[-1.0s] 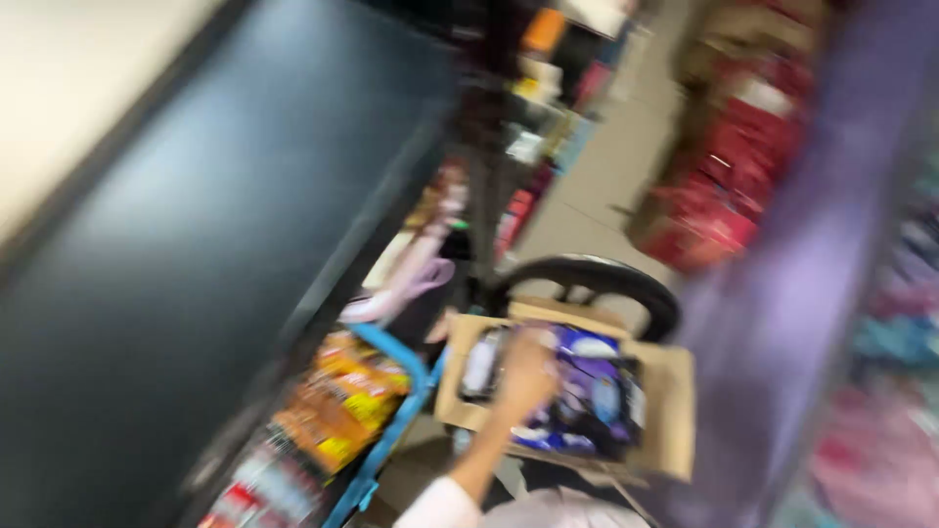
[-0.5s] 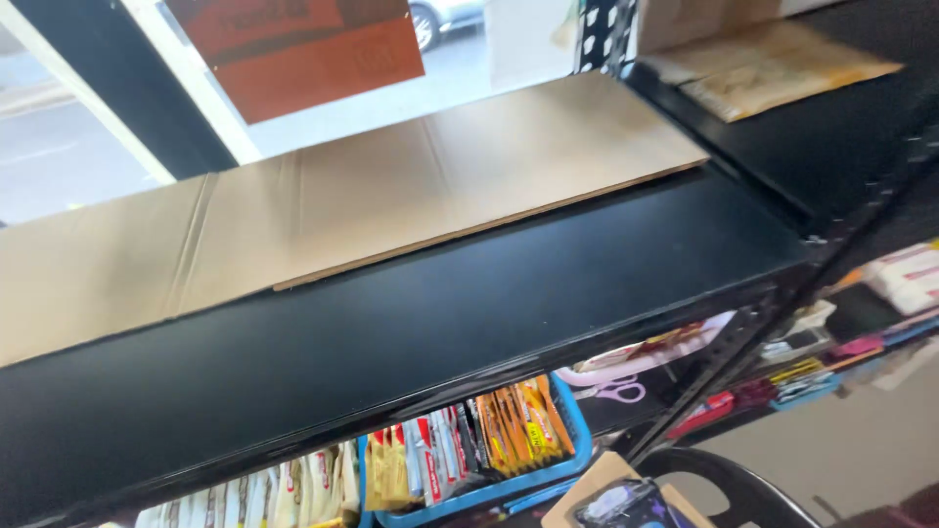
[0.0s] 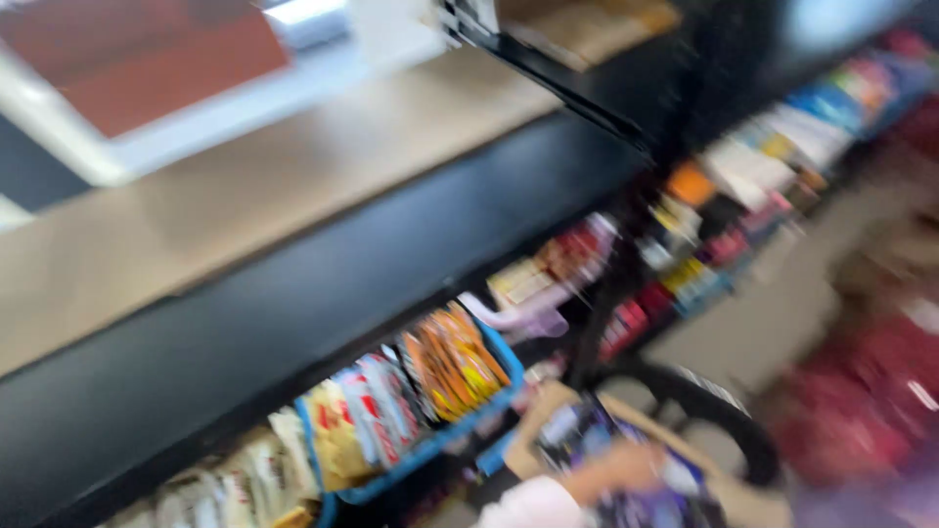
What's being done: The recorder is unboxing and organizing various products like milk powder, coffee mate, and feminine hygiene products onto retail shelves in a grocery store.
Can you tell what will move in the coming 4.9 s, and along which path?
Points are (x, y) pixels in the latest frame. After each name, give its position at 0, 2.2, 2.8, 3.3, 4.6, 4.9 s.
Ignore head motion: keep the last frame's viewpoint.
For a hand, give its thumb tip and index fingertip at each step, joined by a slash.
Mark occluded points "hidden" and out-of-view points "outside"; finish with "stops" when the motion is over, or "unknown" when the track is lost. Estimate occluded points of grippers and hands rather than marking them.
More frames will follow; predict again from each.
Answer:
black and purple sanitary pad pack: (575, 437) outside outside outside outside outside
left hand: (656, 482)/(653, 470) outside outside outside outside outside

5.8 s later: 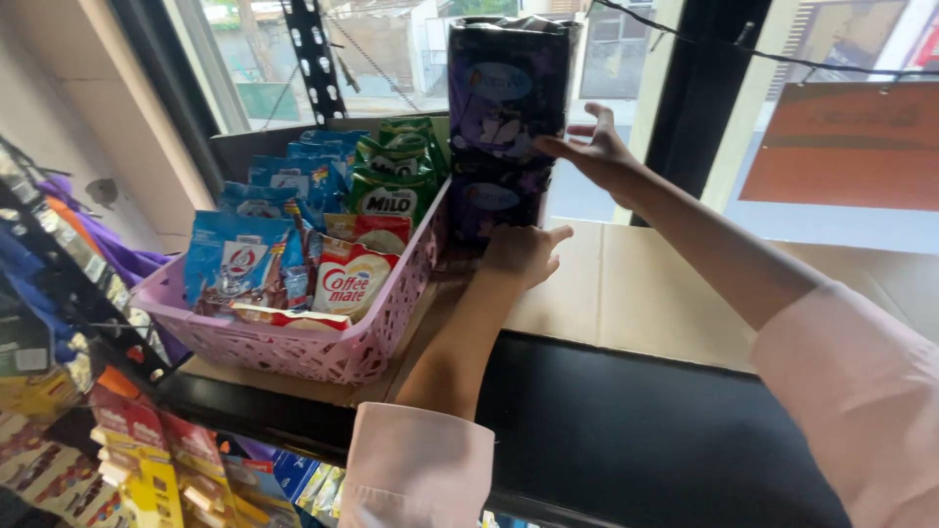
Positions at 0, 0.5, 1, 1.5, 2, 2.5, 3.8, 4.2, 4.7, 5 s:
black and purple sanitary pad pack: (509, 91) (526, 120) hidden hidden hidden hidden hidden hidden hidden hidden
left hand: (546, 256)/(566, 226) (754, 438)/(776, 410) outside outside outside outside outside outside outside outside
right hand: (541, 148)/(589, 109) (880, 371)/(847, 365) outside outside outside outside outside outside outside outside

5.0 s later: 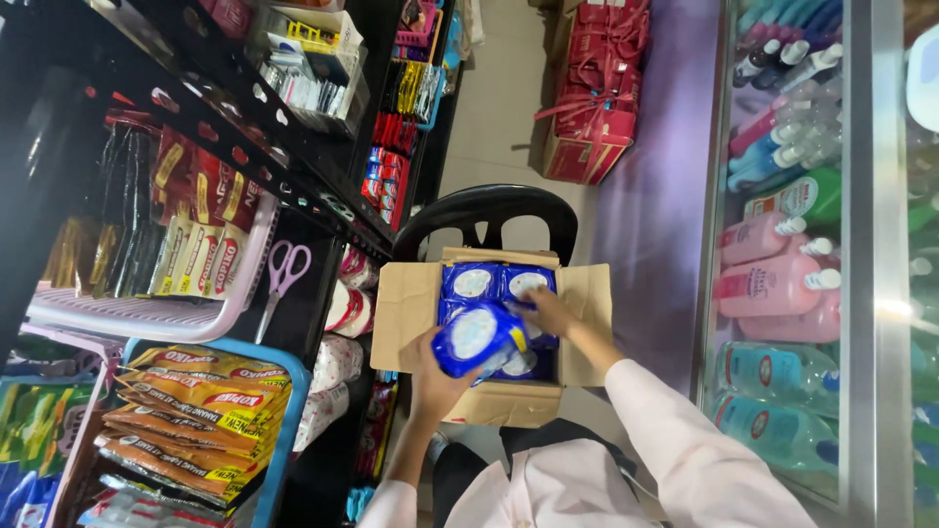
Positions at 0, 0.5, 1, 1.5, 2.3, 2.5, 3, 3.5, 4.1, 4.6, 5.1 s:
blue sanitary pad pack: (478, 339) (448, 360) (426, 361) outside outside stops
blue sanitary pad pack: (534, 321) (518, 334) (533, 311) (376, 379) hidden hidden hidden hidden hidden hidden hidden
blue sanitary pad pack: (455, 309) (455, 309) (455, 309) (455, 309) (455, 309) (455, 309) (455, 309) (479, 358) (499, 382) (483, 374) (472, 380)
blue sanitary pad pack: (528, 283) (528, 283) (528, 283) (528, 283) (528, 283) (528, 283) (528, 283) (528, 283) (528, 283) (539, 314) (543, 321)
left hand: (483, 374)/(442, 327) (441, 378)/(405, 355) (412, 394)/(399, 366) outside unknown
right hand: (513, 314)/(516, 300) (532, 340)/(524, 306) (554, 324)/(557, 271) (445, 409)/(449, 294) unknown

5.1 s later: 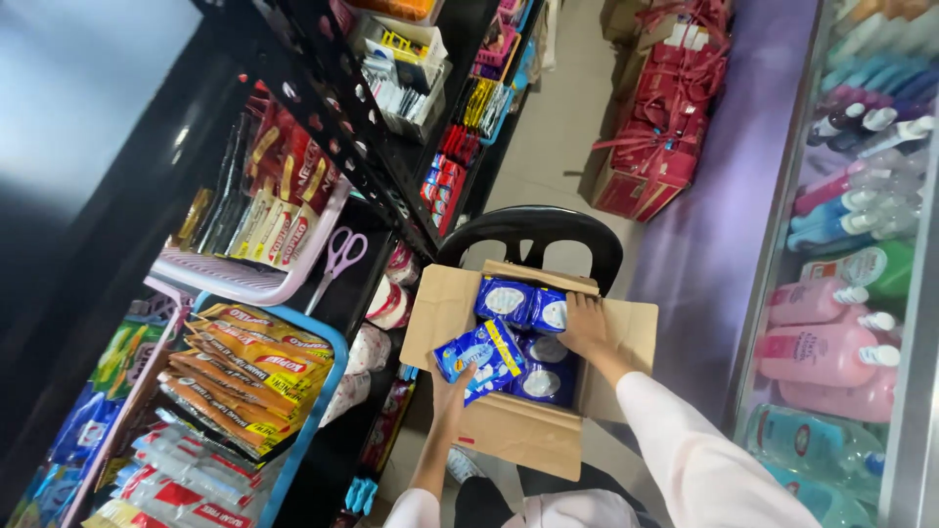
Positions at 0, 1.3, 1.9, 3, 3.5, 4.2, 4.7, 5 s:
blue sanitary pad pack: (480, 361) hidden outside hidden hidden hidden hidden hidden
blue sanitary pad pack: (556, 312) outside hidden outside stops
blue sanitary pad pack: (505, 302) (505, 302) (505, 302) (505, 302) (533, 345) (587, 402) (638, 493) (579, 485)
right hand: (562, 335)/(570, 293) outside unknown

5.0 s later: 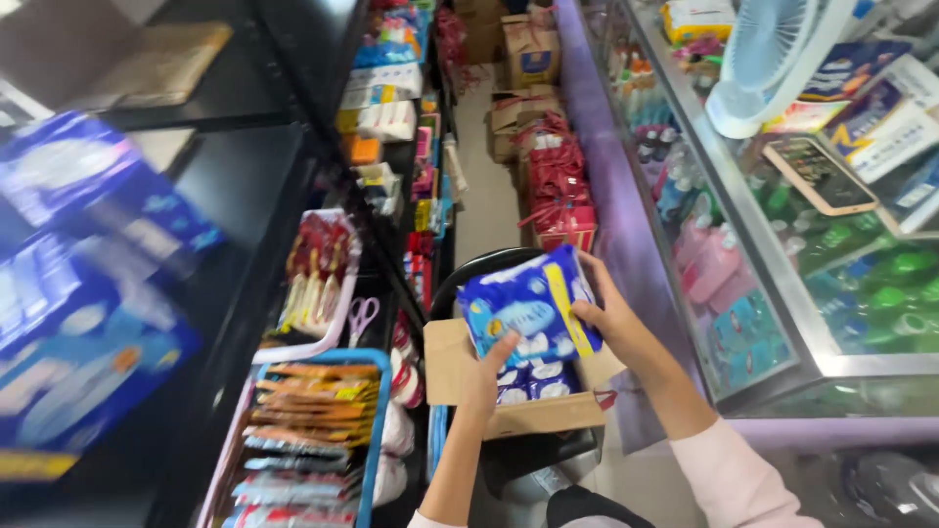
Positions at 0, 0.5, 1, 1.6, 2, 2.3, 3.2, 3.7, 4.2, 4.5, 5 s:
blue sanitary pad pack: (73, 359) (73, 359) (73, 359) (68, 410) (25, 414) (15, 433) (142, 437) outside hidden hidden hidden
blue sanitary pad pack: (528, 311) (434, 387) outside outside outside outside outside hidden hidden hidden hidden
left hand: (519, 342)/(506, 320) (434, 427)/(368, 359) outside outside outside outside outside unknown
right hand: (572, 309)/(574, 256) (496, 417)/(488, 305) (224, 371)/(194, 286) outside (51, 472)/outside (68, 415)/outside (211, 438)/(93, 352) outside unknown

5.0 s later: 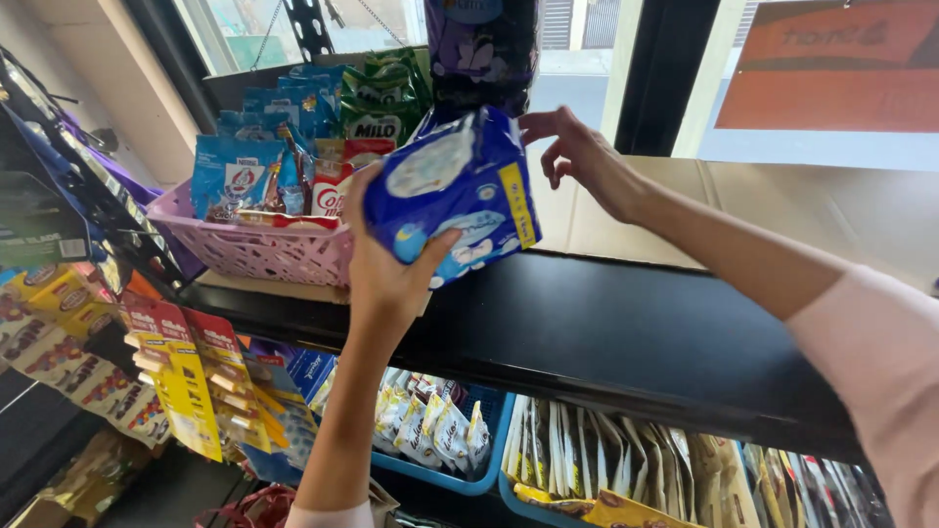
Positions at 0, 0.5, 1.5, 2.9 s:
blue sanitary pad pack: (483, 148) (474, 125) (474, 125) hidden
blue sanitary pad pack: (452, 195) (457, 181) (477, 179) hidden
left hand: (452, 233)/(367, 164) (444, 212)/(419, 179) (539, 224)/(543, 172) outside
right hand: (548, 141)/(520, 132) (485, 205)/(513, 166) (568, 276)/(569, 240) outside

